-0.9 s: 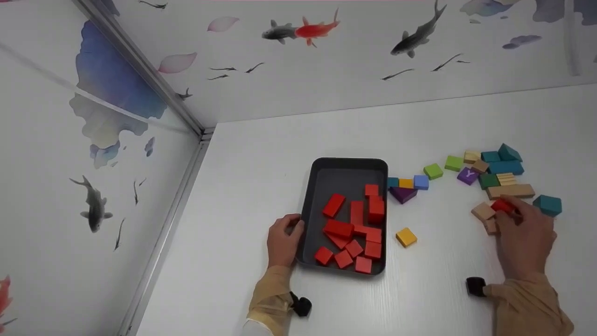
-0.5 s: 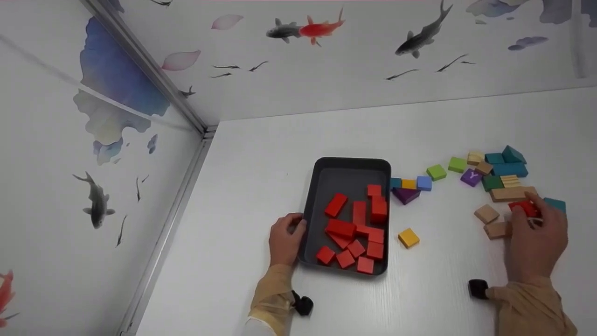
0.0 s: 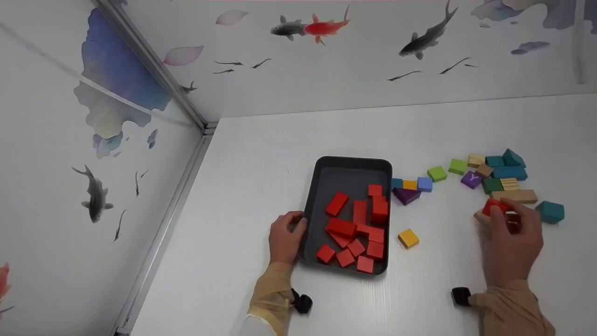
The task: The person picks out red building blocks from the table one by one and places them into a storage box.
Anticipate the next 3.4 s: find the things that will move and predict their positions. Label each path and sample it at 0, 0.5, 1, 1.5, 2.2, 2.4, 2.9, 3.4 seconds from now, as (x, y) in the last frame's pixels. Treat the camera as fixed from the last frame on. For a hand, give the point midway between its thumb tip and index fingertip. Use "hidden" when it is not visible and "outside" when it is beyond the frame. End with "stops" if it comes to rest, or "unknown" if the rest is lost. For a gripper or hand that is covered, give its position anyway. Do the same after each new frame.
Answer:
red block: (493, 207) (463, 206) (417, 210) (376, 224) (373, 230) (373, 229) (374, 225) (377, 215)
small red cube: (374, 190) (374, 190) (374, 190) (374, 190) (374, 190) (374, 190) (374, 190) (377, 178)
right hand: (499, 205) (467, 204) (421, 209) (385, 222) (373, 235) (376, 236) (379, 234) (375, 231)

